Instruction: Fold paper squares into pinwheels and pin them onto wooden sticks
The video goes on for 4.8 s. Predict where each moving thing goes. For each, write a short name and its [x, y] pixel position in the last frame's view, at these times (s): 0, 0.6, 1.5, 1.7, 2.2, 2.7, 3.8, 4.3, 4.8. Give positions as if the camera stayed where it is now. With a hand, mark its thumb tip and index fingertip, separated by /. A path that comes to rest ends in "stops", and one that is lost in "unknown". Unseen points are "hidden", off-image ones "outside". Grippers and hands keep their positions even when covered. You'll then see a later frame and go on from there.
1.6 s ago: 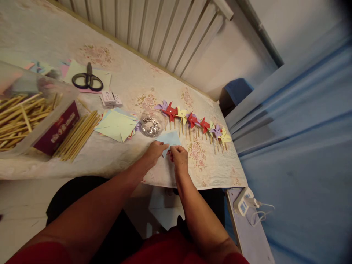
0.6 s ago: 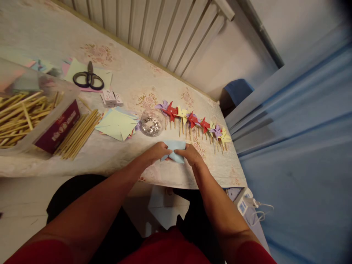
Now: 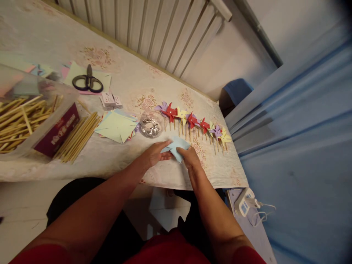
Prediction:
light blue paper pinwheel: [176, 148] [172, 145] [171, 143] [171, 143] [171, 142] [172, 142] stops
right hand: [177, 148]/[176, 145] [174, 144]/[173, 142] [183, 152]/[184, 150] [177, 156]/[173, 151] [173, 149]/[172, 152] [173, 147]/[172, 150] [174, 145]/[173, 150] [173, 146]/[172, 151] [188, 144]/[187, 147]

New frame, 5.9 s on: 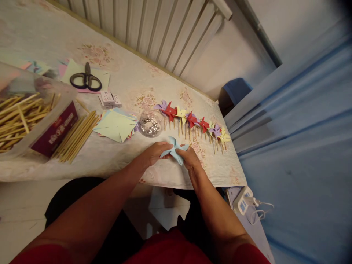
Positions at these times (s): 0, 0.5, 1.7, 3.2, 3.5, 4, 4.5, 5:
light blue paper pinwheel: [174, 150] [174, 143] [170, 142] [170, 142] [169, 142] [171, 143] [172, 147] [172, 148]
left hand: [174, 146]/[174, 147] [174, 144]/[173, 145] [169, 142]/[167, 143] [171, 144]/[168, 146] [171, 144]/[168, 146] [172, 144]/[169, 145] [174, 148]/[173, 149] [175, 149]/[174, 149]
right hand: [176, 150]/[176, 150] [176, 142]/[177, 143] [177, 157]/[173, 150] [172, 146]/[171, 150] [172, 145]/[171, 150] [183, 146]/[182, 148] [172, 146]/[173, 148] [173, 148]/[172, 149]

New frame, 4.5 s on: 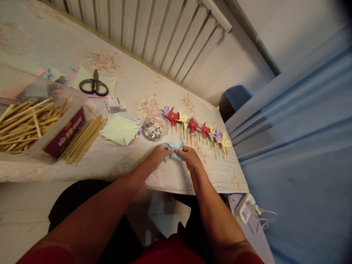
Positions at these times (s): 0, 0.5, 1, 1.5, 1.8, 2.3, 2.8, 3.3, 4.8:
small metal pin: hidden hidden hidden hidden hidden hidden [154, 123] [184, 155] hidden
right hand: [175, 151]/[176, 152] [175, 153]/[175, 153] [174, 152]/[174, 153] [186, 135]/[187, 135] [159, 127]/[159, 129] [151, 129]/[149, 130] [158, 123]/[155, 124] [186, 155]/[186, 157] [181, 163]/[177, 161]

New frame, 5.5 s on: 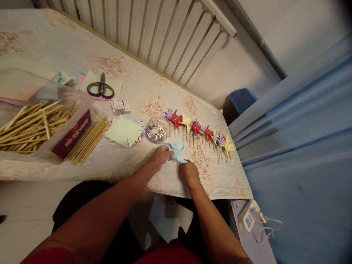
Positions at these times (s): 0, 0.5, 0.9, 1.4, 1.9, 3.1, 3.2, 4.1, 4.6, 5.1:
small metal pin: hidden hidden [188, 154] [176, 152] [175, 153] hidden hidden hidden hidden hidden
right hand: [183, 166]/[181, 166] [183, 166]/[180, 167] [190, 155]/[188, 157] [178, 153]/[176, 155] [178, 153]/[177, 155] [177, 152]/[175, 155] [177, 152]/[175, 155] stops

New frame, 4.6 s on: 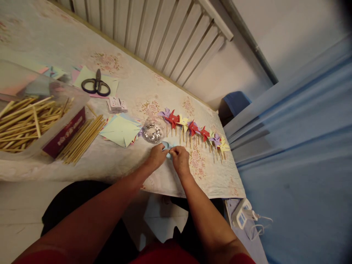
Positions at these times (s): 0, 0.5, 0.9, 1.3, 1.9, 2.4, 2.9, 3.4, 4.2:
light blue paper pinwheel: [168, 148] [168, 148] [169, 149] [172, 151] [172, 152] stops
left hand: [167, 150]/[167, 152] [167, 150]/[167, 152] [168, 151]/[167, 152] [169, 151]/[169, 152] [169, 152]/[170, 152] [170, 153]/[170, 152] [171, 155]/[171, 153] [173, 154]/[173, 152] [174, 154]/[171, 153]
right hand: [172, 151]/[170, 154] [171, 151]/[170, 154] [171, 151]/[175, 152] [171, 152]/[172, 156] [171, 153]/[171, 153] [171, 153]/[170, 153] [171, 154]/[172, 154] [171, 155]/[171, 154] [179, 160]/[177, 160]

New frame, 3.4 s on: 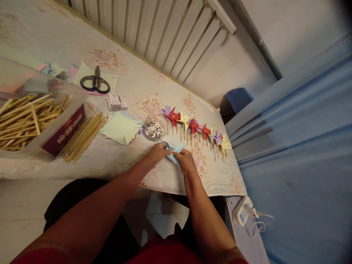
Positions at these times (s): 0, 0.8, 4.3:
light blue paper pinwheel: [173, 151] [172, 152] [166, 158]
left hand: [174, 152]/[174, 149] [175, 152]/[171, 151] [166, 158]/[167, 155]
right hand: [172, 152]/[172, 152] [180, 158]/[177, 158] [166, 202]/[157, 209]

